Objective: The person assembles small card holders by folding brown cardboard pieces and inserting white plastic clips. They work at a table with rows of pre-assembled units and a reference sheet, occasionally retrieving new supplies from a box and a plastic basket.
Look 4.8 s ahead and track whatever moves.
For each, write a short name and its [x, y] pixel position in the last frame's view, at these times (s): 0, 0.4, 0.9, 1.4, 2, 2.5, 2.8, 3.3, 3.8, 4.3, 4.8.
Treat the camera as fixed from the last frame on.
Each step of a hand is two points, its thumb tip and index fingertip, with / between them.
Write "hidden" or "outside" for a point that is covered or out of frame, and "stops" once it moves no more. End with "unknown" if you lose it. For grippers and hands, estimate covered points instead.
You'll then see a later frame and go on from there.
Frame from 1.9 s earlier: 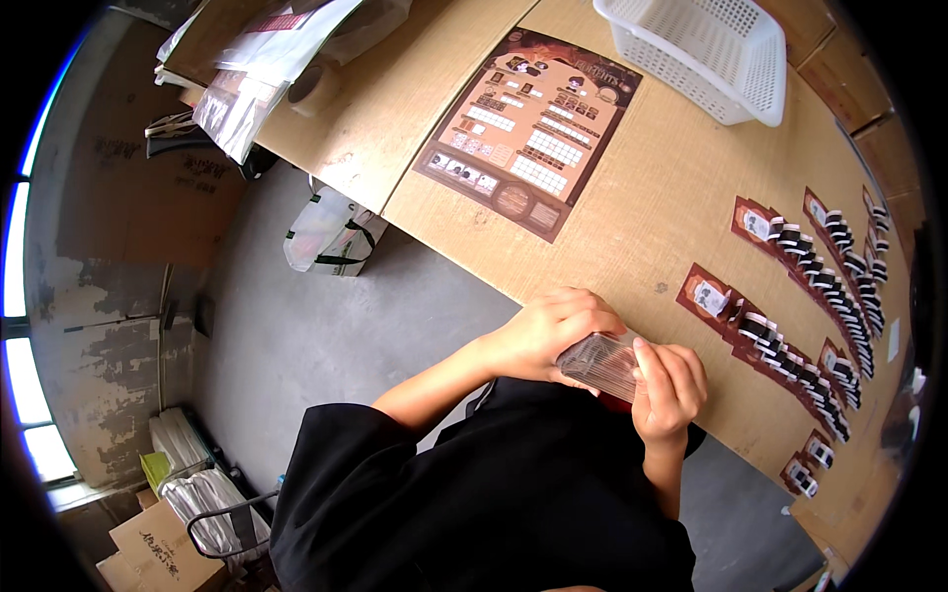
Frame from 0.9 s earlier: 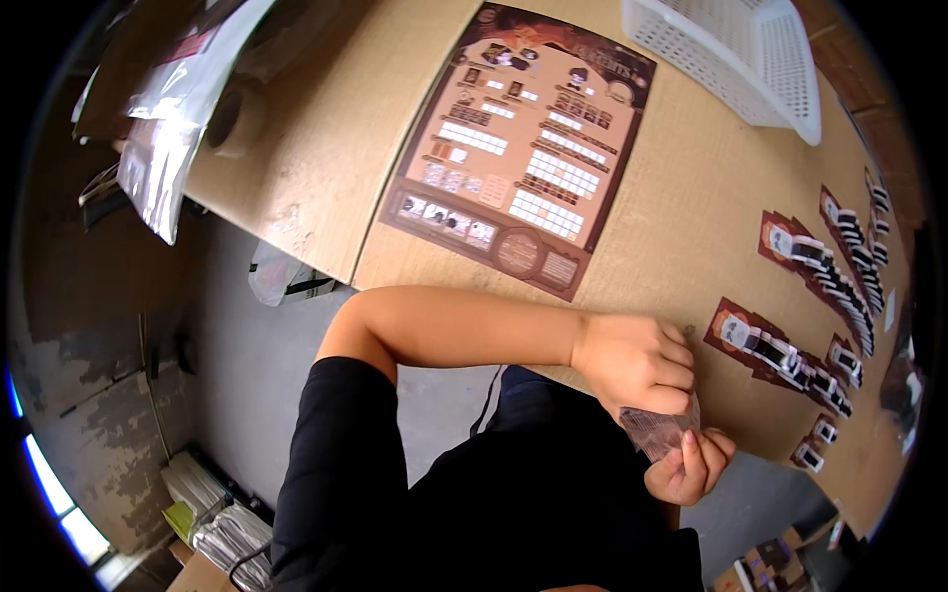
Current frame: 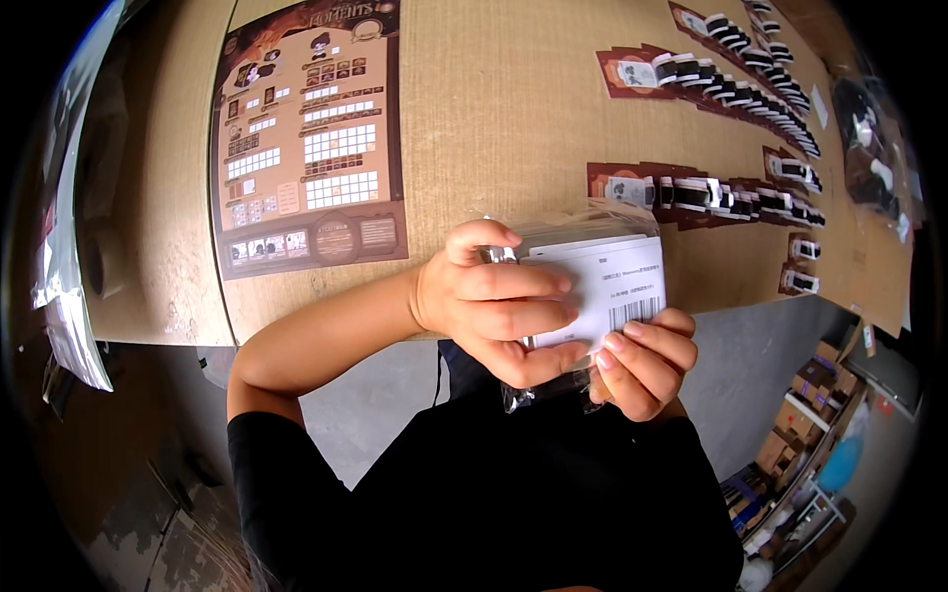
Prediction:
stack of plastic-sleeved cards: [575, 289] [578, 283] [573, 278] [588, 282] [590, 271] [579, 258] stops
clear plastic wrapper with white label: [590, 296] [588, 289] [588, 282] [598, 277] [599, 268] [586, 254] stops
left hand: [563, 330]/[564, 352] [556, 340]/[566, 361] [572, 343]/[565, 348] [584, 347]/[576, 342] [591, 344]/[580, 342] [594, 347]/[577, 344] [593, 347]/[565, 348] [596, 349]/[596, 345] [595, 352]/[595, 348] [591, 346]/[571, 347] [590, 344]/[584, 343]
right hand: [588, 389]/[601, 358] [585, 387]/[601, 352] [580, 377]/[597, 344] [627, 377]/[630, 335] [636, 365]/[641, 326] [622, 352]/[628, 318] [620, 350]/[626, 316] [613, 348]/[621, 315] [612, 347]/[620, 317] [607, 350]/[616, 321] [601, 348]/[611, 321]

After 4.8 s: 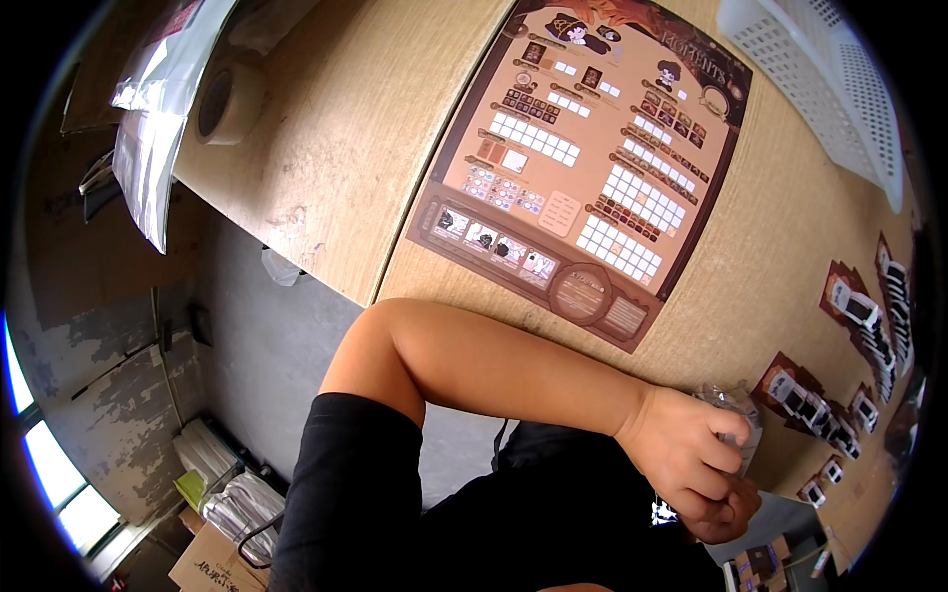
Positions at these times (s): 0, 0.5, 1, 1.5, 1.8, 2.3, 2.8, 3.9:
stack of plastic-sleeved cards: [733, 419] [733, 419] [713, 411] [724, 425] [731, 434] [741, 447] [714, 442] [694, 430]
clear plastic wrapper with white label: [739, 419] [739, 419] [713, 408] [725, 426] [732, 437] [744, 454] [716, 449] [694, 434]
left hand: [712, 499]/[705, 493] [711, 500]/[697, 493] [698, 497]/[701, 493] [689, 505]/[697, 503] [690, 503]/[697, 505] [694, 490]/[691, 495] [674, 478]/[675, 498] [622, 440]/[649, 453]
right hand: [699, 493]/[717, 475] [706, 496]/[720, 477] [731, 419]/[722, 358] [697, 322]/[661, 260] [719, 332]/[692, 270] [693, 499]/[722, 492] [695, 487]/[704, 491] [670, 473]/[682, 477]

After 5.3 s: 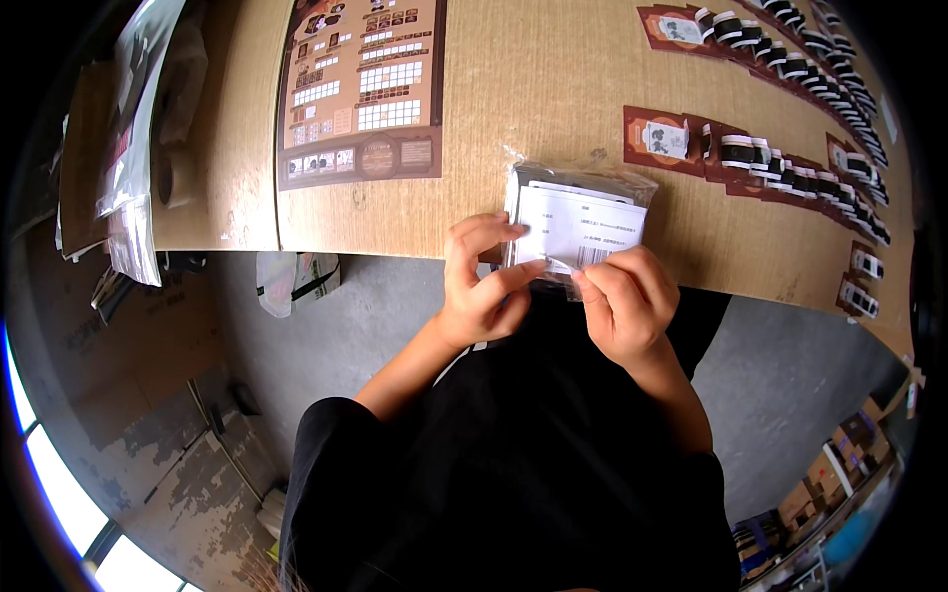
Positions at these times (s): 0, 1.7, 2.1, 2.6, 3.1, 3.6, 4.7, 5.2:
stack of plastic-sleeved cards: [575, 225] [566, 226] [565, 227] [566, 236] [568, 240] [571, 244] [570, 251] [576, 234]
clear plastic wrapper with white label: [581, 231] [571, 229] [568, 228] [569, 241] [574, 248] [585, 251] [590, 262] [675, 267]
left hand: [516, 279]/[537, 265] [530, 269]/[514, 235] [553, 285]/[539, 214] [563, 284]/[557, 187] [563, 282]/[555, 186] [564, 280]/[553, 194] [582, 306]/[583, 175] [568, 275]/[580, 163]
right hand: [579, 268]/[590, 272] [571, 284]/[590, 280] [563, 286]/[578, 276] [583, 269]/[617, 278] [595, 264]/[630, 280] [624, 269]/[646, 286] [576, 208]/[581, 201] [727, 235]/[722, 219]

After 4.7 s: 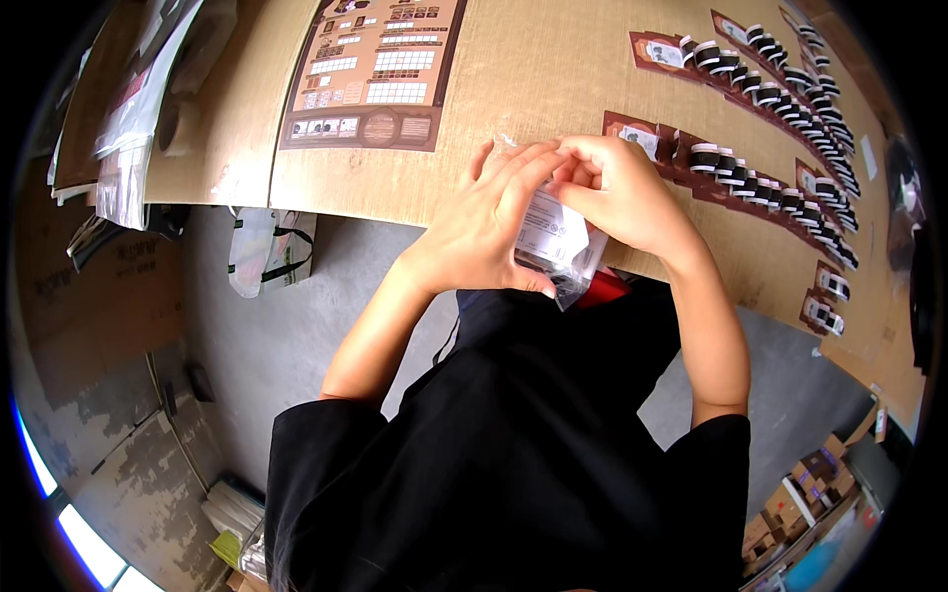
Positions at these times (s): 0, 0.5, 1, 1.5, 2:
clear plastic wrapper with white label: [563, 237] [641, 254] [628, 261] [622, 253] [615, 281]
left hand: [551, 284]/[563, 154] [540, 254]/[562, 145] [501, 220]/[471, 134] [508, 200]/[481, 153] [520, 217]/[485, 157]
right hand: [554, 186]/[559, 182] [692, 228]/[688, 213] [659, 287]/[641, 279] [627, 260]/[605, 229] [593, 247]/[591, 230]

